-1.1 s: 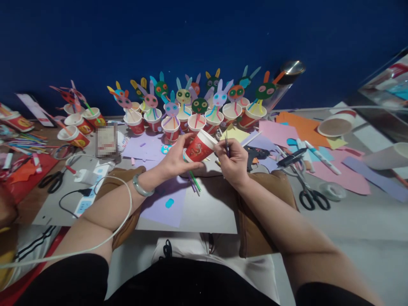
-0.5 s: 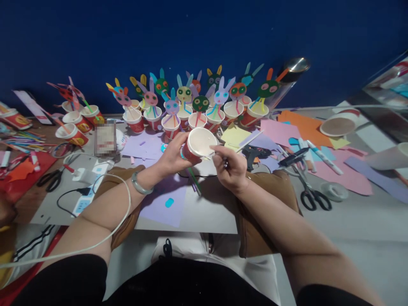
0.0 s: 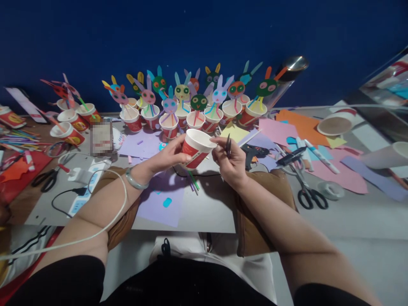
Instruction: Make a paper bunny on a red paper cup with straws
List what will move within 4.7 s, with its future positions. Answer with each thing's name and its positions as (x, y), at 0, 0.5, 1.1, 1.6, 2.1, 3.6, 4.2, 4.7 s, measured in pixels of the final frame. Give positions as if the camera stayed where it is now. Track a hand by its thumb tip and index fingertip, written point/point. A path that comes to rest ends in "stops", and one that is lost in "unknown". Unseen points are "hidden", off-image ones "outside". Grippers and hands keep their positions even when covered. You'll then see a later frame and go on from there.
red paper cup with white rim: (197, 149) (197, 145) (197, 151) (196, 156) (196, 155) (197, 167) stops
small dark thread snips: (228, 146) (217, 161) (223, 154) (222, 151) (221, 151) (214, 144) (215, 144) (214, 151)
left hand: (194, 159)/(200, 140) (197, 162)/(200, 133) (199, 163)/(199, 138) (198, 164)/(200, 146) (198, 166)/(200, 137) (199, 159)/(194, 156) (200, 158)/(198, 155) (201, 161)/(195, 163)
right hand: (218, 147)/(211, 141) (212, 159)/(202, 155) (212, 150)/(208, 145) (211, 150)/(211, 154) (211, 152)/(212, 156) (206, 150)/(209, 154) (206, 151)/(208, 153) (204, 153)/(206, 154)

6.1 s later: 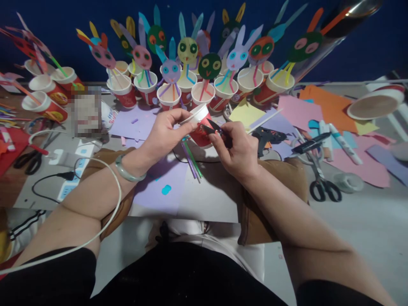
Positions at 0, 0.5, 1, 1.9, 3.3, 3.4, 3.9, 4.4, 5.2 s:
red paper cup with white rim: (202, 127) (206, 117) (205, 114) (207, 117) (200, 133) (200, 134) (199, 138) (194, 146) (195, 146)
left hand: (205, 122)/(196, 125) (208, 124)/(195, 124) (208, 127)/(193, 129) (211, 129)/(194, 131) (201, 124)/(194, 128) (201, 123)/(194, 127) (201, 123)/(195, 126) (199, 126)/(191, 130) (196, 128)/(191, 130)
right hand: (210, 137)/(216, 130) (209, 138)/(216, 129) (209, 138)/(216, 130) (212, 136)/(215, 128) (212, 136)/(217, 137) (212, 137)/(217, 137) (211, 138)/(217, 137) (209, 142)/(215, 139) (209, 143)/(215, 141)

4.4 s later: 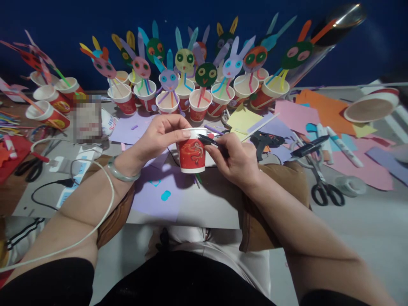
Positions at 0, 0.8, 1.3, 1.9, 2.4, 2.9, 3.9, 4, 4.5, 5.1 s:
red paper cup with white rim: (192, 151) (192, 152) (188, 154) (183, 160) (179, 162) (172, 168) (165, 174) (165, 175) (163, 179) (162, 179)
small dark thread snips: (211, 142) (211, 143) (210, 145) (207, 151) (205, 152) (205, 158) (198, 167) (198, 167) (195, 173) (193, 174)
left hand: (196, 132)/(189, 136) (193, 134)/(188, 136) (191, 136)/(187, 138) (190, 143)/(184, 143) (189, 144)/(184, 145) (190, 152)/(180, 153) (188, 165)/(177, 165) (188, 166)/(177, 166) (188, 174)/(178, 172) (188, 174)/(177, 173)
right hand: (206, 148)/(213, 144) (206, 149)/(213, 146) (205, 150)/(213, 149) (202, 155)/(211, 153) (201, 156)/(210, 156) (198, 162)/(208, 159) (195, 172)/(206, 168) (194, 174)/(206, 169) (192, 177)/(206, 174) (193, 176)/(205, 174)

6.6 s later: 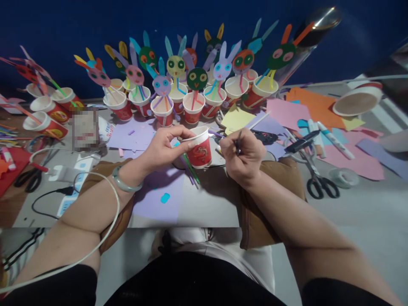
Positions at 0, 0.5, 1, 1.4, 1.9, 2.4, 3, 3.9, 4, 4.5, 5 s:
red paper cup with white rim: (199, 148) (195, 145) (193, 144) (193, 138) (196, 131) (197, 125) (202, 126) (198, 121) stops
small dark thread snips: (238, 144) (222, 147) (212, 143) (221, 127) (219, 135) (207, 150) (203, 153) stops
left hand: (201, 144)/(194, 143) (197, 136)/(189, 139) (196, 133)/(187, 138) (191, 128)/(186, 133) (192, 131)/(184, 134) (190, 129)/(184, 129) (194, 133)/(185, 133) stops
right hand: (218, 141)/(219, 146) (210, 148)/(210, 143) (200, 148)/(209, 147) (201, 140)/(210, 130) (198, 145)/(205, 139) (202, 140)/(201, 156) (199, 142)/(197, 156) stops

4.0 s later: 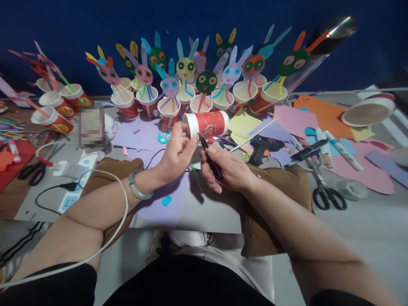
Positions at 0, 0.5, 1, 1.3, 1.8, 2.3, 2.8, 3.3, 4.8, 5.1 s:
red paper cup with white rim: (207, 124) (206, 125) (207, 126) (208, 128) (207, 127) (206, 130) (204, 131) (203, 132) (201, 137) (200, 139)
small dark thread snips: (210, 155) (210, 155) (209, 154) (209, 154) (209, 153) (215, 150) (215, 138) (214, 138) stops
right hand: (206, 145)/(204, 158) (206, 144)/(205, 158) (205, 144)/(205, 159) (205, 144)/(204, 158) (205, 144)/(206, 158) (206, 146)/(211, 157) (210, 144)/(215, 142) (210, 144)/(215, 143) (211, 145)/(216, 148) (210, 147)/(216, 149)

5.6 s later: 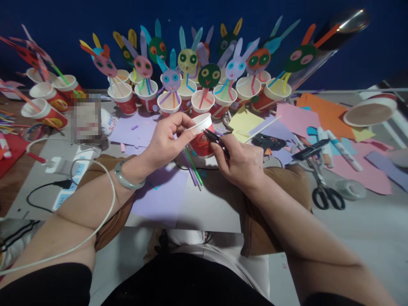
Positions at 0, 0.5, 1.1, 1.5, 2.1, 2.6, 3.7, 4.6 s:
red paper cup with white rim: (201, 136) (200, 139) (198, 143) (194, 149) (191, 153) (186, 161) (182, 167) (176, 174)
small dark thread snips: (214, 138) (214, 139) (213, 141) (211, 143) (211, 146) (207, 153) (203, 159) (198, 166)
left hand: (203, 129)/(195, 130) (202, 131)/(193, 132) (197, 134)/(193, 133) (194, 136)/(191, 135) (194, 139)/(191, 137) (193, 147)/(188, 145) (192, 157)/(187, 153) (187, 163)/(183, 163)
right hand: (212, 145)/(219, 146) (212, 145)/(218, 147) (211, 147)/(219, 150) (210, 149)/(218, 151) (209, 151)/(216, 149) (205, 157)/(214, 158) (204, 162)/(214, 164) (204, 168)/(212, 170)

